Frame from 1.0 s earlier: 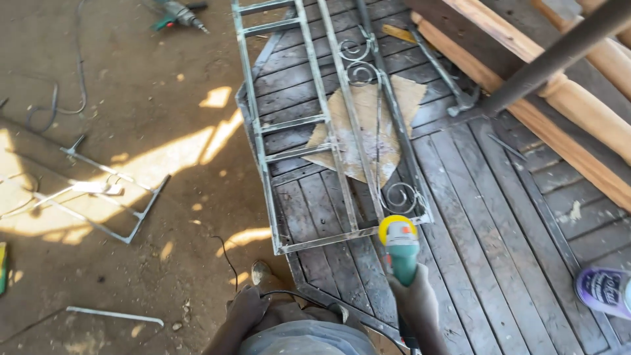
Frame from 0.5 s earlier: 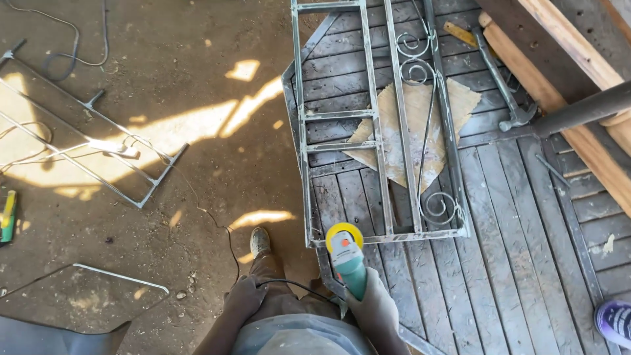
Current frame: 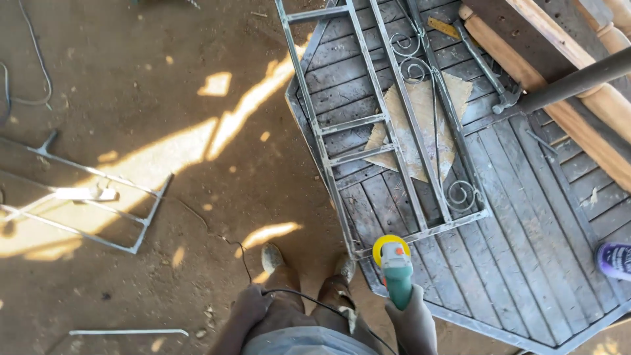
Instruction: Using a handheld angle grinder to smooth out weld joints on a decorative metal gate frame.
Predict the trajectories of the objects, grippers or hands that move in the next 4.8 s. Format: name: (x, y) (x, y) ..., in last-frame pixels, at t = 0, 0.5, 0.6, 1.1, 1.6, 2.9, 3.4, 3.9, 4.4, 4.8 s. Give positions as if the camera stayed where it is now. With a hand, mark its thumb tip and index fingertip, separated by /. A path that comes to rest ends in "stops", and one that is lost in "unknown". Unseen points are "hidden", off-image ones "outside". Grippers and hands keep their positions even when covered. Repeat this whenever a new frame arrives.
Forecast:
teal angle grinder with yellow disc: (397, 276) (340, 241) (338, 223) (377, 160) (360, 164) (345, 117) (426, 201) (419, 141) (375, 23) outside
black power cord: (308, 298) (279, 275) (279, 267) (292, 232) (299, 200) (274, 158) (302, 166) (306, 145) (289, 76) (267, 29)
left hand: (273, 292)/(267, 294) (237, 272)/(231, 282) (231, 267)/(224, 280) (241, 235)/(233, 251) (266, 193)/(259, 199) (237, 129)/(227, 136) (273, 135)/(260, 140) (272, 113)/(262, 119) (249, 66)/(243, 76) (225, 26)/(216, 38)
right hand: (387, 301)/(404, 293) (334, 267)/(352, 258) (331, 249)/(349, 243) (367, 182)/(384, 180) (357, 186)/(372, 174) (332, 131)/(349, 135) (404, 196)/(413, 217) (397, 143)/(410, 158) (359, 26)/(373, 40) outside

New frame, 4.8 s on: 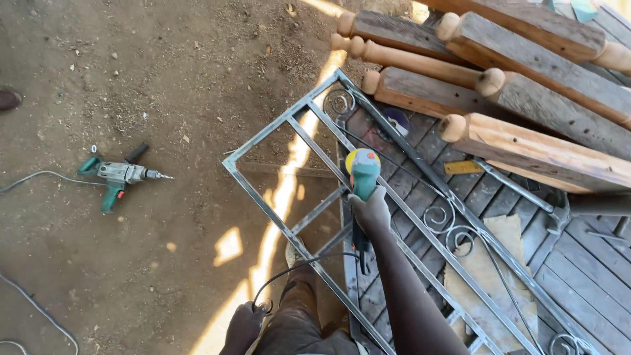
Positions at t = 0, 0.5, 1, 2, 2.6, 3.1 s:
teal angle grinder with yellow disc: (364, 182) (363, 189) (460, 333) outside outside outside
decorative metal gate frame: (404, 247) (404, 247) (404, 247) (394, 248) (374, 242) (414, 273)
black power cord: (298, 266) (296, 261) (329, 325) (351, 340) hidden hidden
left hand: (265, 304)/(259, 315) (251, 290)/(245, 302) (274, 310)/(265, 315) (354, 265)/(351, 259) (451, 215)/(458, 198) (486, 238)/(483, 221)
right hand: (351, 197)/(370, 198) (349, 206)/(368, 203) (438, 339)/(473, 337) outside outside outside

